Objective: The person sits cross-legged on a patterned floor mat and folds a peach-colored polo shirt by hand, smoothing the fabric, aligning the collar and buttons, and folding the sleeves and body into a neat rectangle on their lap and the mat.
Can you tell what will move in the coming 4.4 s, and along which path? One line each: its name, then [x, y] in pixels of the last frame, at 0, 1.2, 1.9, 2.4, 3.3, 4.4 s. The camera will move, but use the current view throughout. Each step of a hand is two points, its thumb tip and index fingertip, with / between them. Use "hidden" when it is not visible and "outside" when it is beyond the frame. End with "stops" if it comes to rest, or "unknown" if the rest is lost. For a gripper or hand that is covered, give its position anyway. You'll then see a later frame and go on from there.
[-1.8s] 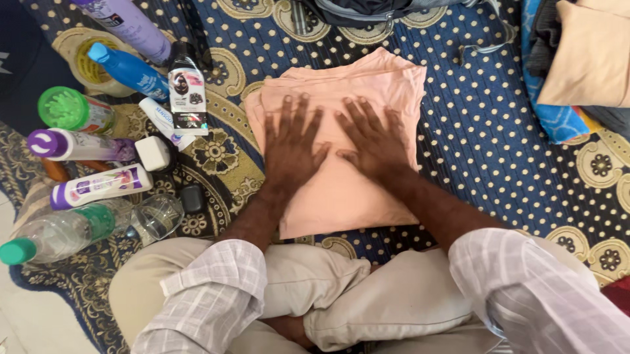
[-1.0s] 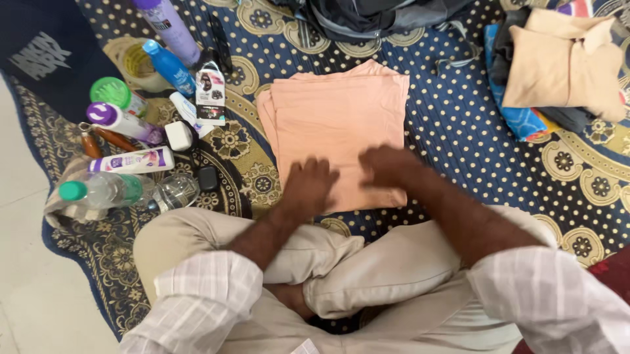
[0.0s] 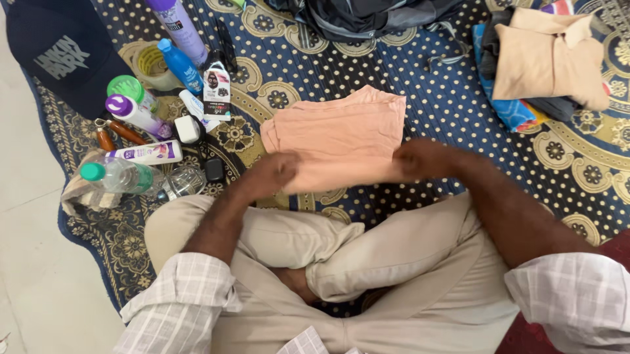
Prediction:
folded pink T-shirt: [338, 143] [342, 135] [343, 131] [377, 123] [430, 35] [568, 58]
black Royalty backpack: [366, 16] [366, 16] [366, 16] [366, 16] outside [384, 100]
left hand: [295, 170]/[301, 161] [335, 159]/[328, 124] [333, 152]/[335, 148] [366, 152]/[369, 145] [310, 24]/[310, 28] [351, 53]/[344, 42]
right hand: [399, 172]/[397, 165] [331, 155]/[332, 124] [390, 131]/[388, 133] [376, 128]/[370, 120] [447, 37]/[438, 22] [603, 105]/[606, 56]

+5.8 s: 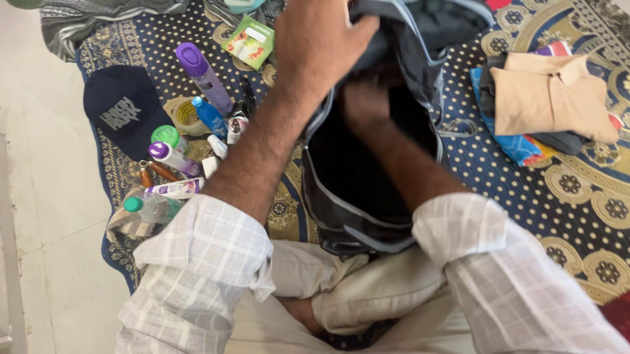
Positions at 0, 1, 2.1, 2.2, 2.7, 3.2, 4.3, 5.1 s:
black Royalty backpack: [379, 138] [344, 154] [339, 157] [335, 160] [349, 141] [353, 131] [367, 118] [410, 74]
peach polo shirt: [549, 98] [549, 98] [549, 98] [549, 98] [549, 98] [549, 98] [549, 98] [567, 85]
left hand: [371, 14]/[346, 2] [288, 101]/[293, 95] [286, 129]/[310, 128] [298, 133]/[322, 135] [338, 37]/[339, 77] [363, 113]/[374, 117] [354, 175]/[356, 173] [426, 138]/[412, 142]
right hand: [346, 93]/[348, 83] [352, 110]/[349, 97] [359, 161]/[360, 146] [362, 155]/[365, 141] [338, 164]/[317, 154] [330, 171]/[314, 159] [430, 140]/[443, 113] [558, 109]/[562, 105]

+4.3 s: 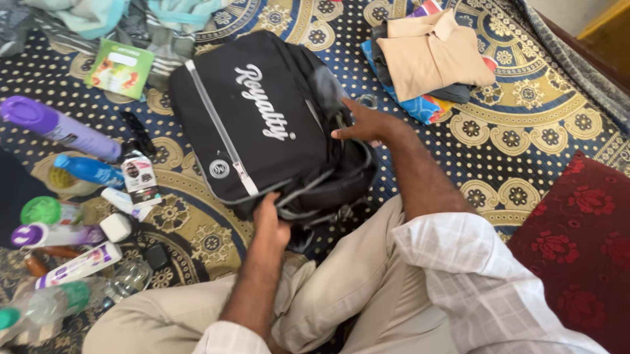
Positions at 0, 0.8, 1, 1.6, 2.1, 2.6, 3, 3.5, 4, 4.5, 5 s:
black Royalty backpack: [274, 128] [306, 72] [304, 85] [303, 59] [258, 99] stops
peach polo shirt: [431, 57] [450, 60] [461, 56] [446, 46] [340, 90] [214, 201] [227, 207] [175, 251] outside outside [235, 281]
left hand: [276, 190]/[281, 185] [337, 136]/[328, 139] [317, 184]/[302, 176] [323, 93]/[327, 91] [294, 184]/[299, 184] [181, 237]/[175, 225] [218, 232]/[192, 213] [238, 278]/[234, 272] outside [41, 310]/[70, 268] [181, 268]/[161, 202]
right hand: [343, 137]/[350, 104] [448, 80]/[451, 75] [468, 59]/[487, 44] [524, 19]/outside [385, 50]/[391, 45] [275, 211]/[275, 197] [272, 246]/[252, 220] [251, 234]/[213, 188] [287, 249]/[266, 229] [272, 263]/[239, 225] [277, 164]/[279, 119]

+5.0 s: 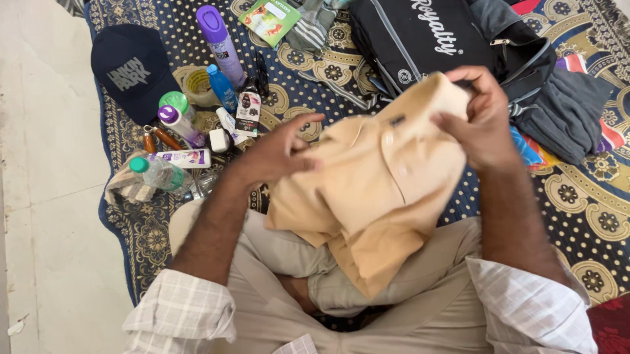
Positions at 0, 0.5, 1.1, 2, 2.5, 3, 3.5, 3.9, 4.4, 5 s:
peach polo shirt: [372, 182] [339, 161] [337, 154] [368, 216] [361, 207] [361, 207] [353, 209] [325, 241] [325, 250] [328, 248]
left hand: [323, 165]/[322, 115] [340, 218]/[336, 184] [310, 182]/[314, 178] [307, 250]/[313, 233] [297, 187]/[300, 182] [298, 203]/[306, 197] [247, 138]/[248, 130] [245, 156]/[248, 146] [307, 204]/[314, 169] [309, 187]/[315, 179]
right hand: [429, 114]/[447, 81] [391, 157]/[391, 137] [353, 223]/[336, 171] [426, 343]/[392, 328] [418, 284]/[409, 285] [392, 301]/[368, 292] [403, 316]/[380, 325] [394, 347]/[389, 347] [380, 202]/[371, 193] [398, 172]/[385, 161]

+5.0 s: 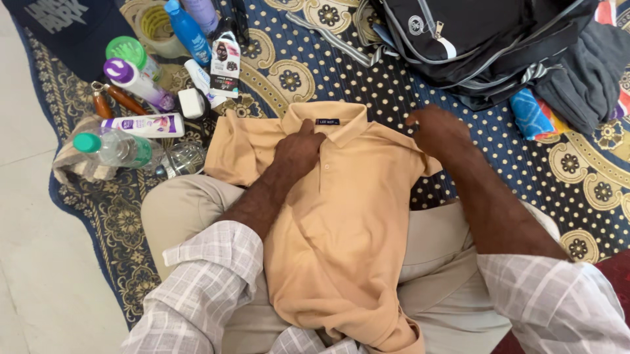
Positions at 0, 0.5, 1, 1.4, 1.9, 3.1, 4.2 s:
left hand: [316, 149]/[324, 140] [329, 149]/[335, 137] [336, 146]/[330, 142] [340, 150]/[331, 144] [339, 136]/[335, 134] [339, 133]/[335, 132] [340, 132]/[336, 125]
right hand: [422, 137]/[407, 122] [341, 147]/[337, 130] [347, 144]/[344, 135] [346, 148]/[343, 138] [347, 142]/[347, 124] [341, 143]/[339, 124] [346, 136]/[346, 122]

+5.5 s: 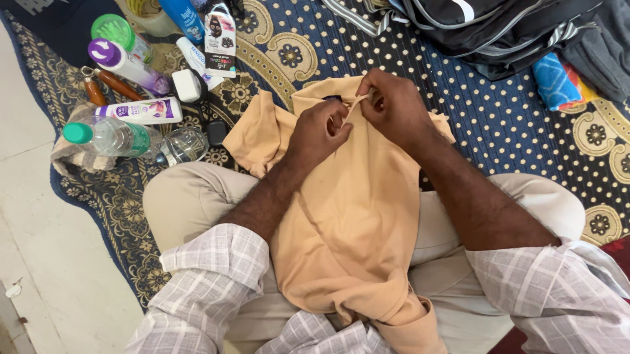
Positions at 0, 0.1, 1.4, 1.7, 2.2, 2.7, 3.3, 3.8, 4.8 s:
peach polo shirt: [348, 206] [348, 206] [347, 204] [347, 204] [347, 204] [348, 208] [348, 200] [344, 166] [347, 192]
left hand: [351, 127]/[345, 115] [351, 129]/[347, 123] [345, 134]/[339, 134] [344, 128]/[341, 127] [348, 130]/[342, 126] [330, 152]/[346, 120] [314, 134]/[314, 106] [275, 65]/[275, 59] [309, 113]/[303, 107]
right hand: [362, 102]/[364, 93] [370, 102]/[366, 95] [358, 132]/[350, 117] [351, 132]/[349, 115] [357, 128]/[354, 115] [403, 144]/[392, 152] [398, 114]/[393, 85] [429, 70]/[427, 61] [396, 125]/[401, 100]

